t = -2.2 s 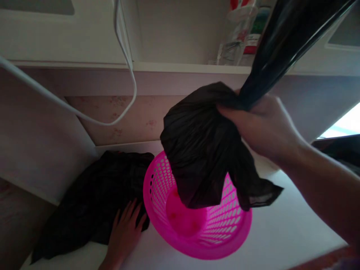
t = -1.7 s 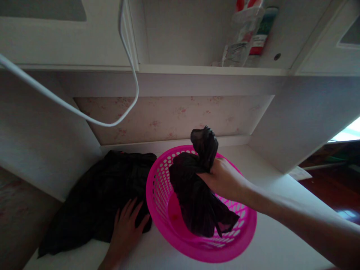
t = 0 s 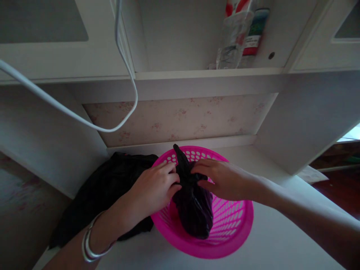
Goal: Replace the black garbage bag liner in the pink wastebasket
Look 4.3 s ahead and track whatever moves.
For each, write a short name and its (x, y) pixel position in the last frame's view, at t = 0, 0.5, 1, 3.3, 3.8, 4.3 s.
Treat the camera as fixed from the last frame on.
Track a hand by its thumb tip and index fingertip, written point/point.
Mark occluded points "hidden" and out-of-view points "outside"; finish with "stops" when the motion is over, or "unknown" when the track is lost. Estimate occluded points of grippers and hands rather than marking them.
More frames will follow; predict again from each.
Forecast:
black garbage bag with trash: (192, 201) (193, 201) (191, 205) (191, 229) (206, 219) (202, 224)
left hand: (180, 185)/(179, 186) (179, 187)/(177, 192) (189, 194)/(184, 192) unknown
right hand: (200, 181)/(192, 177) (204, 181)/(202, 182) (197, 182)/(196, 183) (268, 233)/(245, 236) (265, 246)/(252, 247) (254, 200)/(251, 193)

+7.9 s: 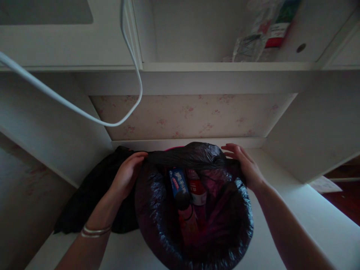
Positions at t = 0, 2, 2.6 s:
black garbage bag with trash: (194, 206) (193, 202) (203, 203)
left hand: (147, 156)/(148, 154) (156, 197)/(154, 197) (147, 202)/(147, 195)
right hand: (231, 147)/(224, 146) (230, 206)/(229, 201) (296, 203)/(280, 194)

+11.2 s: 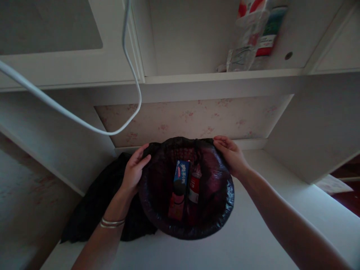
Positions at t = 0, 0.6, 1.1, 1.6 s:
black garbage bag with trash: (186, 189) (187, 184) (185, 195) (181, 180)
left hand: (152, 153)/(149, 144) (147, 149)/(143, 146) (139, 198)/(141, 188) (112, 167)/(113, 159)
right hand: (213, 141)/(215, 139) (211, 141)/(213, 133) (236, 186)/(226, 175) (261, 156)/(261, 144)

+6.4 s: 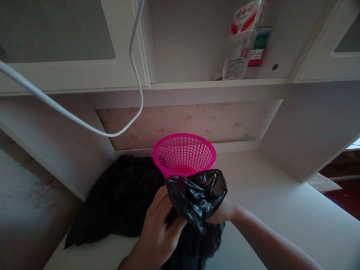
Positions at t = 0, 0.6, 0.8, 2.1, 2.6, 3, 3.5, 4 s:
black garbage bag with trash: (194, 221) (187, 214) (187, 221) (179, 211) (183, 209) (178, 207) (180, 206) (184, 225)
left hand: (184, 208)/(190, 201) (134, 179)/(140, 175) (150, 172)/(150, 156) unknown
right hand: (183, 209)/(184, 212) (223, 198)/(218, 189) (233, 216)/(223, 196) (312, 186)/(285, 160) (268, 171)/(266, 168) (272, 153)/(268, 152) (250, 189)/(237, 176) (235, 217)/(212, 191)

